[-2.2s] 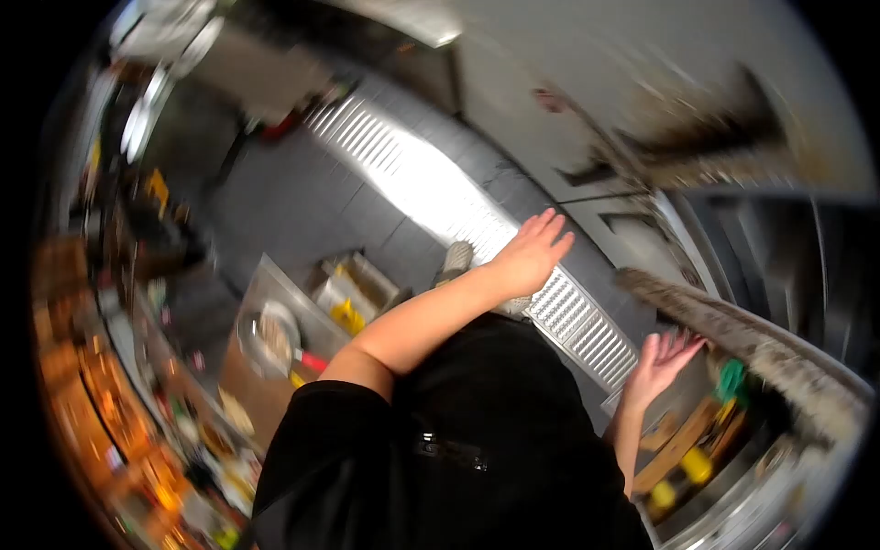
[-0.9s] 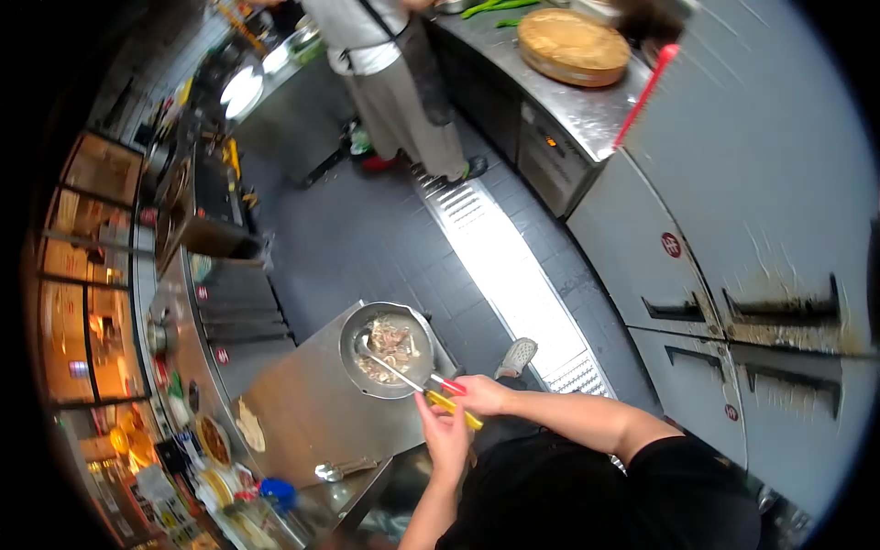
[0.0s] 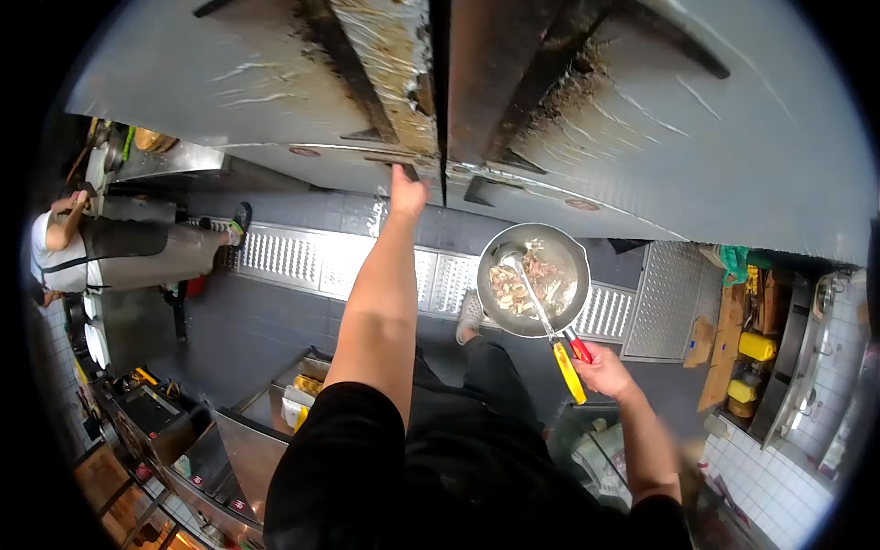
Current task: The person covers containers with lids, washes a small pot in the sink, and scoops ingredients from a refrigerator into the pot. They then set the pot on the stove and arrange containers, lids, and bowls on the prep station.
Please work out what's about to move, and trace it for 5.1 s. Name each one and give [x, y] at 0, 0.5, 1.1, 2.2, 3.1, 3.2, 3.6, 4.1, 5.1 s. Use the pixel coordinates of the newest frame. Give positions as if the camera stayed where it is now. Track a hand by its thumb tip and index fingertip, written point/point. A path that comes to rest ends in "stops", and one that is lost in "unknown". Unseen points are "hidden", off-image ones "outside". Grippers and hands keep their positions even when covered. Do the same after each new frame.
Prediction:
small steel saucepan with red handle: [533, 280] [472, 265] [379, 220] [398, 197] [391, 199] [390, 198] [386, 197] [392, 200] [414, 196]
ladle with yellow handle: [545, 320] [490, 305] [401, 254] [390, 247] [351, 177] [348, 178] [354, 193] [352, 177] [415, 164]
grey refrigerator door with blue textured lining: [337, 168] [297, 244] [278, 254] stops
left hand: [420, 177]/[412, 160] [283, 341]/[291, 330] [368, 292]/[366, 268] [390, 270]/[394, 262] [345, 183]/[348, 181] [340, 187]/[342, 184] [359, 212]/[361, 207] [352, 187]/[354, 184] [414, 179]/[417, 173]
right hand: [570, 362]/[568, 360] [514, 341]/[516, 340] [410, 272]/[411, 272] [405, 237]/[409, 239] [402, 238]/[406, 240] [401, 238]/[405, 240] [400, 237]/[404, 238] [403, 240]/[407, 242] [411, 236]/[413, 239]

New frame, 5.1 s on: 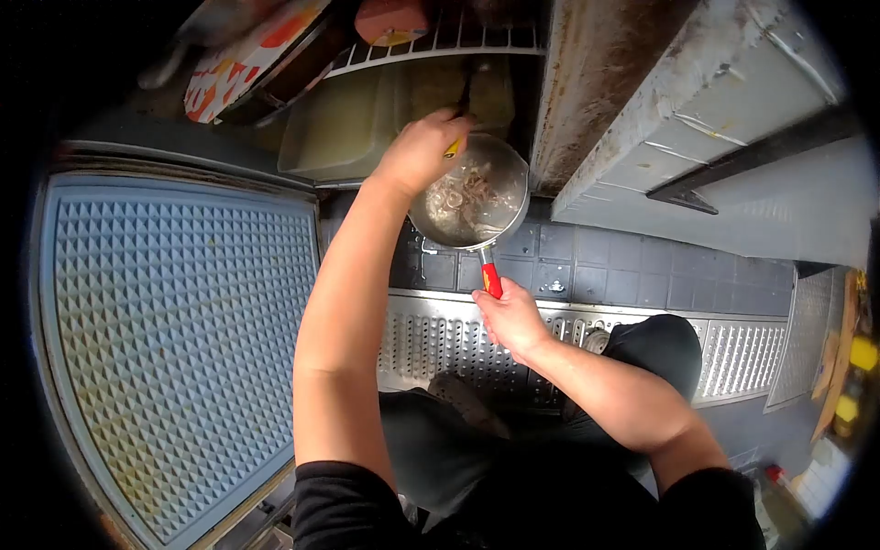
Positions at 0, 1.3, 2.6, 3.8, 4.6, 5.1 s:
ladle with yellow handle: [462, 110] [434, 264] [419, 129] [415, 275] [362, 183] [435, 140]
left hand: [464, 138]/[470, 125] [410, 332]/[415, 318] [369, 131]/[386, 127] [384, 334]/[390, 319] [299, 250]/[309, 228] [431, 198]/[442, 175]

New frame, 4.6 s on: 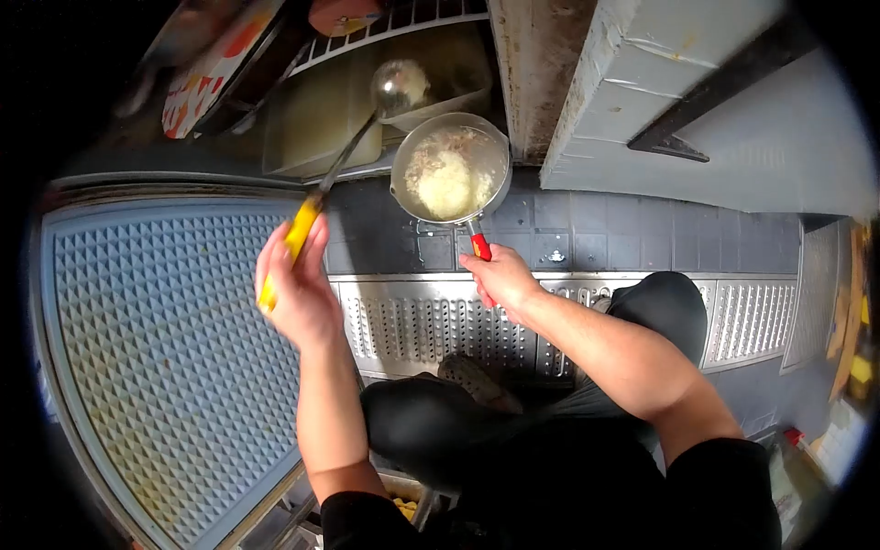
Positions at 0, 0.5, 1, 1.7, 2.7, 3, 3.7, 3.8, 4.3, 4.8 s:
small steel saucepan with red handle: [451, 169] [457, 167] [438, 175] [399, 177] [399, 177] [398, 194] [317, 394] outside hidden hidden
ladle with yellow handle: [334, 170] [407, 120] [418, 230] [296, 158] [276, 191] [357, 244] outside hidden hidden hidden
left hand: [279, 244]/[288, 222] [410, 177]/[417, 153] [433, 306]/[435, 277] [292, 188]/[293, 178] [243, 251]/[250, 237] [387, 303]/[373, 272] unknown
right hand: [462, 257]/[474, 268] [461, 256]/[472, 266] [461, 271]/[470, 277] [437, 270]/[448, 271] [436, 268]/[446, 268] [437, 288]/[440, 288] outside unknown

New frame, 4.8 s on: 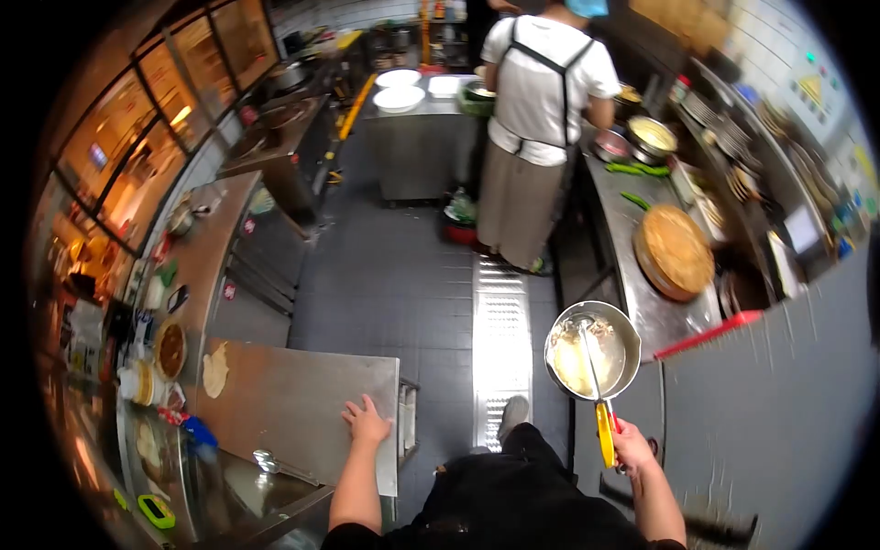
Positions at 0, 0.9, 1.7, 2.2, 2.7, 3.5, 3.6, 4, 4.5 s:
small steel saucepan with red handle: [593, 351] [371, 145] [321, 86] [324, 57] [342, 42] [312, 54] [310, 56] stops
ladle with yellow handle: [597, 389] [391, 161] [327, 97] [329, 66] [348, 48] [319, 51] stops
left hand: [390, 423]/[362, 396] [373, 387]/[356, 383] [276, 177]/[272, 180] [268, 123]/[266, 126] [300, 59]/[300, 58] [332, 44]/[330, 42] stops
right hand: [601, 430]/[599, 432] [407, 167]/[406, 170] [329, 93]/[329, 95] [329, 66]/[331, 70] [349, 48]/[350, 51] [328, 48]/[329, 50] [326, 49]/[328, 51] [322, 51]/[325, 52] [360, 47]/[362, 51]

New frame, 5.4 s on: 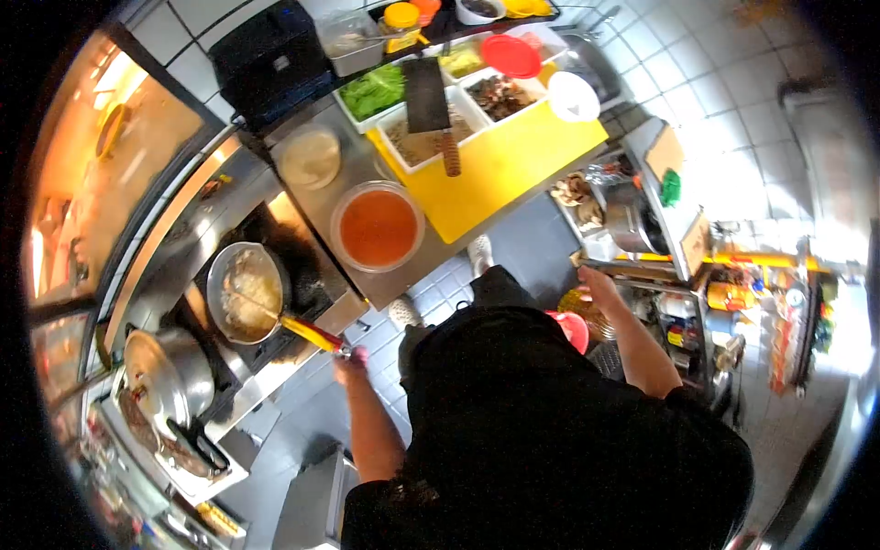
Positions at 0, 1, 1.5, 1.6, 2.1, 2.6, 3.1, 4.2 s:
round plastic tub of orange sauce: [377, 227] [356, 209] stops
empty white plastic bowl: [572, 96] [577, 93] [584, 106] [587, 110] [584, 107] stops
cleaver with wooden handle: [429, 102] [429, 102] [429, 102] [429, 102] [428, 100] [461, 175] [469, 186] [481, 157]
round red lid: [510, 55] [510, 55] [510, 55] [510, 55] [510, 55] [510, 55] [507, 56] [458, 185]
left hand: [336, 349]/[345, 347] [368, 239]/[363, 242] [365, 236]/[371, 245] [383, 235]/[387, 246] [469, 155]/[452, 122] [490, 241]/[483, 207] [473, 240]/[469, 218] [446, 183]/[433, 163]
right hand: [583, 270]/[579, 273] [592, 113]/[588, 119] [598, 126]/[596, 128] [599, 129]/[597, 133] [612, 133]/[622, 126] [600, 107]/[604, 99] [532, 63]/[538, 68] [571, 144]/[573, 139]

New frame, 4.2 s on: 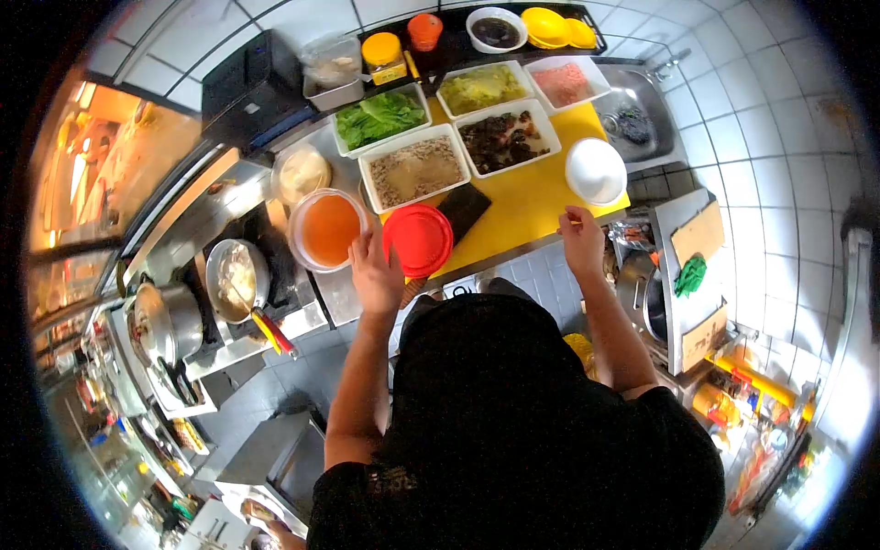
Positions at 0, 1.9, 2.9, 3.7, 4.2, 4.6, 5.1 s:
white rectangular container of beige food: [414, 169] [414, 169] [545, 233] [533, 232] [627, 224] [706, 227] [714, 211]
white rectangular lid: hidden hidden [527, 205] [533, 225] [631, 219] [710, 222] [716, 207]
right hand: [560, 217]/[566, 211] [462, 178]/[455, 192] [561, 248]/[552, 256] [575, 230]/[569, 229] [654, 243]/[651, 242] [714, 258]/[719, 252] [716, 200]/[723, 199]

